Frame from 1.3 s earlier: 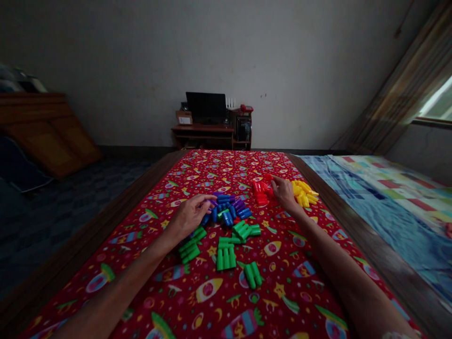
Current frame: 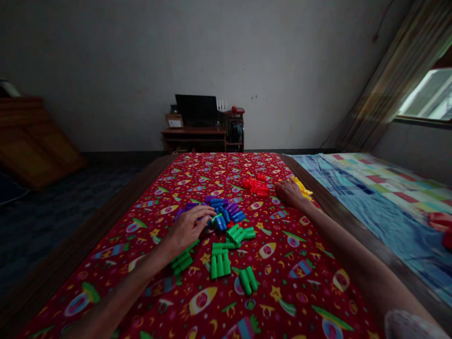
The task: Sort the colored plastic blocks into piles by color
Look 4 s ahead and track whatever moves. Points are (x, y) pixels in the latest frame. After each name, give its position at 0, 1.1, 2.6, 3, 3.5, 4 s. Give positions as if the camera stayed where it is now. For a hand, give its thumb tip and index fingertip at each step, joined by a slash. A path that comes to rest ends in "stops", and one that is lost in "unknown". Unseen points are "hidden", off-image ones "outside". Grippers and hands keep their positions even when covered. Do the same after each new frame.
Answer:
pile of yellow blocks: (302, 188) hidden (289, 188) (300, 187) (299, 186) (294, 191)
left hand: (209, 217)/(215, 220) (209, 218)/(215, 221) (210, 219)/(217, 223) (212, 221)/(218, 224) (209, 219)/(216, 222) (205, 225)/(211, 210)

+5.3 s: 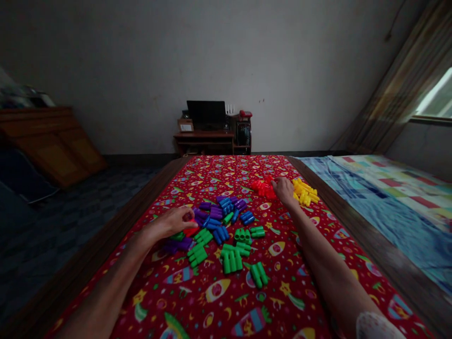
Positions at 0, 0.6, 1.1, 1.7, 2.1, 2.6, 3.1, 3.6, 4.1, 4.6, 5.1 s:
red plastic block: (191, 230) (211, 206) (269, 178) hidden hidden hidden hidden hidden hidden hidden hidden
purple plastic block: (240, 204) (240, 204) (240, 204) (242, 208) (243, 210) (281, 217) (316, 220) stops
blue plastic block: hidden hidden hidden hidden hidden (276, 219) (281, 221) (255, 223) (250, 228) stops
blue plastic block: hidden hidden hidden hidden hidden hidden hidden hidden (240, 204) (261, 197) (311, 208)
left hand: (195, 223)/(193, 220) (216, 211)/(211, 195) (202, 202)/(204, 200) (205, 206)/(209, 201) (213, 217)/(216, 210) (213, 216)/(213, 210) (211, 214)/(213, 211) (210, 213)/(213, 211) (206, 211)/(213, 210) stops

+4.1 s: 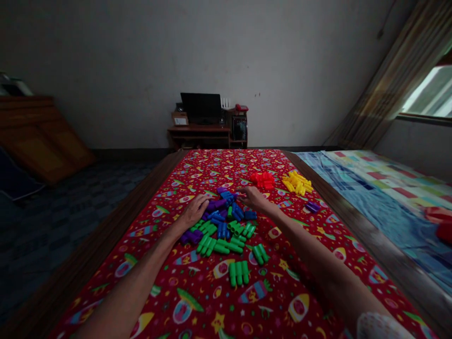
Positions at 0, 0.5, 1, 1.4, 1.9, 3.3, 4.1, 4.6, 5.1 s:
blue plastic block: (240, 195) (259, 188) (306, 197) (255, 211) hidden hidden hidden hidden hidden
purple plastic block: hidden hidden hidden hidden (309, 194) (315, 204) hidden hidden hidden
purple plastic block: hidden hidden hidden hidden hidden (272, 190) (308, 208) hidden hidden
purple plastic block: hidden hidden hidden hidden hidden (215, 203) (239, 209) (306, 198) hidden
left hand: (208, 201)/(214, 201) (208, 201)/(213, 201) (208, 200)/(212, 200) (249, 220)/(249, 201) (236, 225)/(235, 219) (212, 208)/(217, 200) (231, 219)/(240, 206) (232, 216)/(239, 204) (240, 219)/(241, 209)
right hand: (240, 199)/(237, 200) (266, 194)/(263, 192) (313, 200)/(310, 196) (272, 219)/(265, 214) (309, 199)/(306, 194) (273, 194)/(270, 193) (246, 212)/(241, 211) (303, 199)/(300, 199) (257, 215)/(251, 212)

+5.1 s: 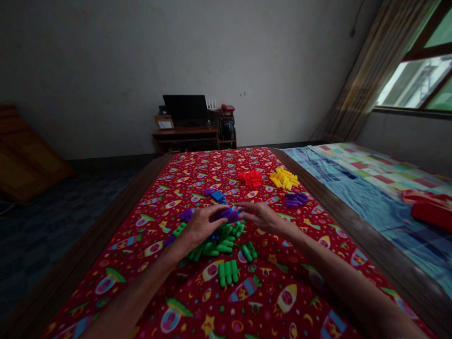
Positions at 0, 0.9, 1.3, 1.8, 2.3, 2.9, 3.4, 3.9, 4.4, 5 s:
purple plastic block: (230, 215) (294, 193) hidden hidden hidden hidden hidden hidden hidden hidden
purple plastic block: hidden (222, 213) (231, 218) (302, 199) hidden hidden hidden hidden hidden hidden
purple plastic block: (186, 216) (186, 216) (186, 216) (188, 213) (185, 200) (275, 191) hidden hidden hidden hidden
purple plastic block: hidden hidden hidden hidden hidden hidden (192, 216) (234, 218) (257, 213) (273, 198)
left hand: (227, 219)/(228, 209) (225, 217)/(229, 208) (233, 223)/(228, 213) (192, 213)/(194, 207) (195, 205)/(191, 200) (208, 218)/(208, 210) (191, 219)/(190, 215) (227, 219)/(226, 219) (193, 208)/(194, 206) (203, 212)/(213, 205)
right hand: (243, 213)/(239, 211) (296, 188)/(298, 191) (239, 217)/(236, 219) (297, 190)/(299, 194) (292, 191)/(293, 192) (275, 190)/(278, 198) (302, 184)/(305, 192) (242, 219)/(239, 223) (262, 216)/(261, 218) (272, 203)/(272, 199)

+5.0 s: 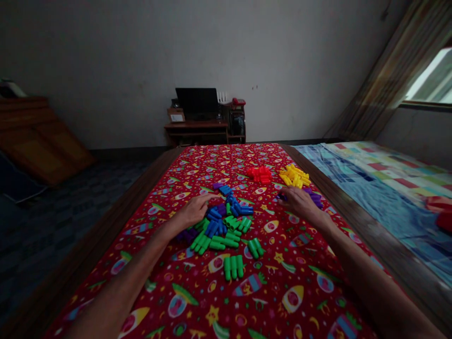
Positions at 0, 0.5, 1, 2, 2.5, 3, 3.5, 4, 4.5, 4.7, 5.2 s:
purple plastic block: (282, 196) (312, 193) hidden hidden hidden hidden hidden hidden hidden hidden hidden
purple plastic block: (220, 209) (212, 203) (229, 206) hidden hidden hidden hidden hidden hidden hidden hidden
purple plastic block: (218, 186) (218, 186) (218, 186) (215, 185) (228, 200) (299, 178) hidden hidden hidden hidden hidden
purple plastic block: hidden hidden hidden (186, 237) (186, 237) (186, 237) (186, 237) (194, 221) (238, 225) (237, 226) (243, 226)
purple plastic block: hidden hidden hidden hidden hidden hidden (177, 231) (183, 218) (221, 227) (224, 231) (218, 237)
green plastic block: hidden hidden hidden hidden hidden hidden (187, 225) (196, 208) (232, 212) (229, 215) (234, 216)
left hand: (210, 205)/(220, 199) (218, 206)/(218, 202) (231, 212)/(232, 196) (214, 191)/(218, 183) (230, 197)/(227, 188) (214, 214)/(216, 214) (179, 237)/(189, 221) (188, 221)/(191, 209) (229, 229)/(222, 222) (224, 223)/(215, 223) (224, 223)/(226, 215)
right hand: (280, 200)/(280, 197) (311, 192)/(312, 191) (274, 196)/(269, 196) (316, 179)/(313, 186) (253, 216)/(246, 201) (299, 180)/(301, 186) (322, 194)/(329, 203) (287, 187)/(289, 198) (233, 230)/(239, 236) (237, 233)/(246, 239) (246, 229)/(254, 235)

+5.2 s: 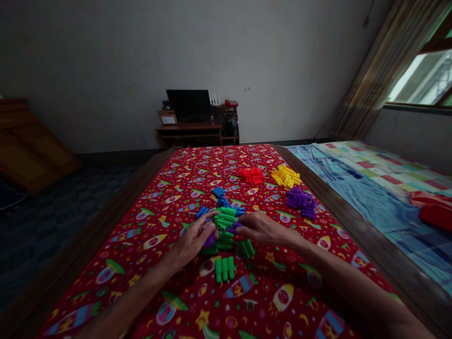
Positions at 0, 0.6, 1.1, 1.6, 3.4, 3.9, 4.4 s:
purple plastic block: (234, 228) (288, 200) hidden hidden hidden hidden hidden
purple plastic block: (209, 239) (191, 223) (212, 241) (273, 194) hidden hidden hidden
green plastic block: (226, 218) (212, 214) hidden hidden hidden hidden hidden
left hand: (215, 226)/(218, 217) (203, 218)/(200, 208) (222, 238)/(215, 210) (224, 247)/(229, 228) (211, 242)/(221, 238) stops
right hand: (237, 230)/(245, 236) (291, 206)/(296, 208) (223, 245)/(221, 249) (272, 196)/(280, 205) unknown

